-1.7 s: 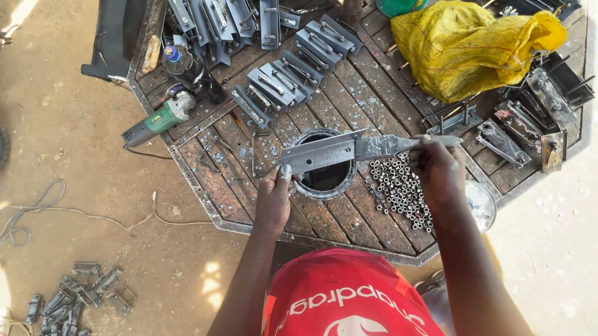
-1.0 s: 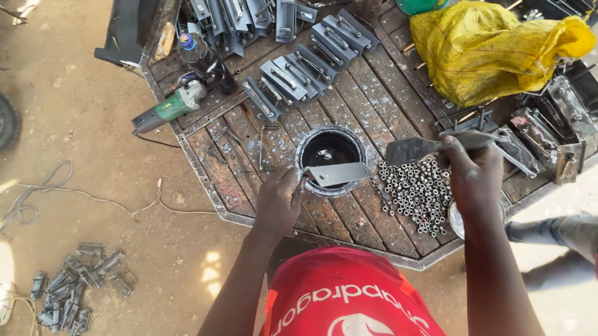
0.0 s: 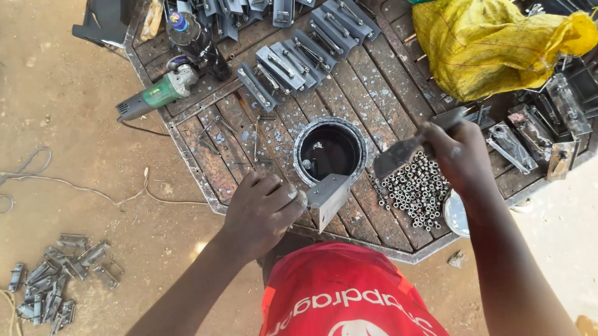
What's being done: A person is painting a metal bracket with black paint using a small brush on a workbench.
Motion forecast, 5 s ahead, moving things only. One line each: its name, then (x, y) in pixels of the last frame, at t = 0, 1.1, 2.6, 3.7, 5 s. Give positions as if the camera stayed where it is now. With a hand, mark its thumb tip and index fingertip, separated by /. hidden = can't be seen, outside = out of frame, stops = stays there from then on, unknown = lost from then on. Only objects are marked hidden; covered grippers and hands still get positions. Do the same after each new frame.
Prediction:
grey metal angle bracket: (328, 199) (283, 165) (188, 178) (163, 169) (223, 133)
paint-covered brush: (420, 142) (362, 134) (344, 142) stops
square metal U-bolt: (211, 129) (211, 129) (211, 129) (211, 129) (272, 139)
left hand: (298, 196)/(302, 200) (250, 185)/(254, 183) (178, 211)/(192, 209) (165, 201)/(170, 199) (229, 182)/(228, 185)
right hand: (425, 128)/(423, 145) (372, 149)/(358, 138) (271, 151)/(275, 146) (242, 155)/(243, 148) (284, 140)/(278, 141)

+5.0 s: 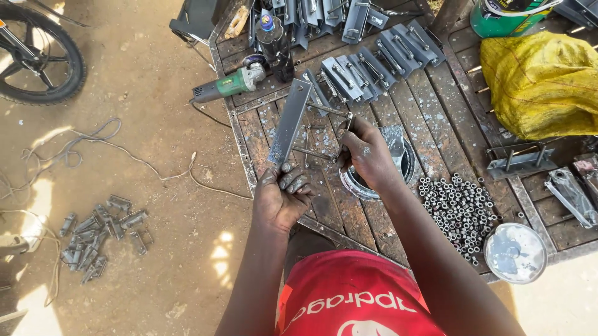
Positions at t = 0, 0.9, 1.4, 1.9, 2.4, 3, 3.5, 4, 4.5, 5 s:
grey metal angle bracket: (291, 121) (303, 122) (306, 123) (315, 130) (318, 129) (327, 136) (327, 149) (321, 175) (292, 158) (284, 174)
square metal U-bolt: (335, 133) (345, 135) (347, 137) (349, 146) (353, 144) (318, 132) (322, 144) (329, 166) (299, 171) hidden
left hand: (285, 166)/(284, 168) (298, 163)/(297, 169) (298, 165)/(297, 172) (303, 167)/(302, 174) (310, 167)/(310, 175) (316, 174)/(317, 183) (314, 181)/(317, 191) (306, 190)/(309, 197) (254, 156)/(263, 174) (282, 184)/(304, 192)
right hand: (344, 137)/(338, 137) (350, 135)/(348, 135) (352, 139)/(350, 138) (355, 146)/(354, 147) (359, 144)/(360, 142) (357, 154)/(353, 148) (353, 169)/(345, 159) (332, 173)/(322, 155) (307, 167)/(311, 164) (291, 185)/(296, 186)

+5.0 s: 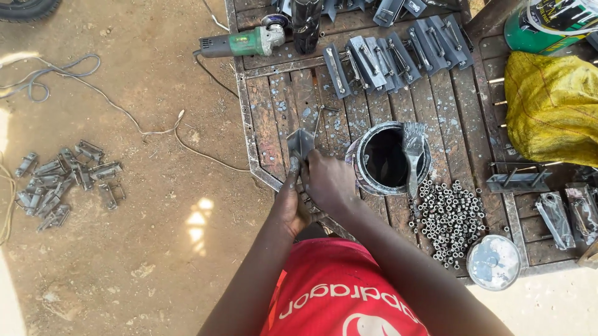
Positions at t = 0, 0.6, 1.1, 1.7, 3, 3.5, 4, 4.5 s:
grey metal angle bracket: (300, 154) (304, 164) (311, 170) (329, 157) (353, 155) (373, 127) (377, 119) (378, 126)
paint-covered brush: (413, 158) (413, 158) (412, 158) (458, 144) (421, 161) (471, 152) (460, 175) (453, 195)
square metal U-bolt: hidden hidden hidden hidden hidden (375, 123) (386, 115) (390, 114)
left hand: (299, 165)/(315, 176) (305, 169)/(305, 188) (322, 162)/(279, 172) (354, 150)/(314, 145) (375, 151)/(326, 144) (384, 155)/(341, 117) (385, 160)/(348, 103) (389, 164)/(346, 105)
right hand: (306, 167)/(310, 169) (314, 194)/(317, 185) (422, 170)/(403, 168) (454, 147)/(461, 140) (418, 171)/(413, 157) (475, 152)/(469, 150) (466, 175)/(454, 169) (456, 199)/(454, 189)

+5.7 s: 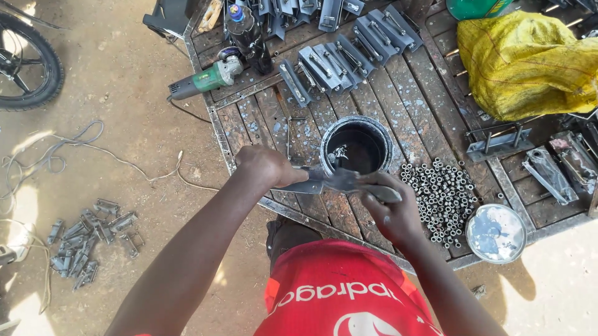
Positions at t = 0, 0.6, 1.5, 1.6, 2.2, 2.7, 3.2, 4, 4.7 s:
grey metal angle bracket: (297, 182) (292, 180) (293, 166) (288, 160) (293, 141) (300, 145) (296, 138) (275, 163) (246, 169)
paint-covered brush: (363, 186) (384, 172) (373, 180) (370, 184) (364, 169) (395, 150) (389, 149) (381, 149) (381, 149)
square metal U-bolt: hidden hidden hidden hidden (289, 151) (301, 153) (297, 148) (266, 158) (243, 166)
left hand: (313, 169)/(271, 175) (311, 164)/(275, 177) (299, 151)/(287, 182) (292, 139)/(296, 172) (290, 149)/(306, 154) (282, 144)/(313, 159) (268, 134)/(314, 157) (270, 165)/(266, 182) (249, 182)/(225, 168)
right hand: (362, 194)/(358, 185) (381, 178)/(374, 168) (378, 182)/(369, 175) (374, 188)/(369, 177) (368, 172)/(365, 159) (395, 157)/(392, 139) (387, 169)/(382, 153) (313, 147)/(308, 138) (297, 143)/(307, 145)

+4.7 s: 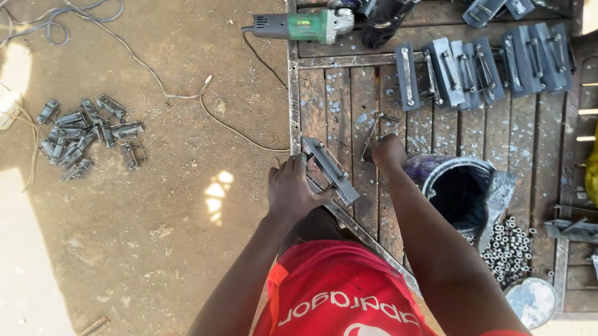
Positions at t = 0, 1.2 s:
grey metal angle bracket: (330, 171) (365, 186)
square metal U-bolt: (327, 166) (350, 199)
square metal U-bolt: (373, 136) (426, 216)
left hand: (330, 188)/(304, 159) (336, 166)/(365, 210)
right hand: (370, 142)/(379, 148) (427, 214)/(411, 213)

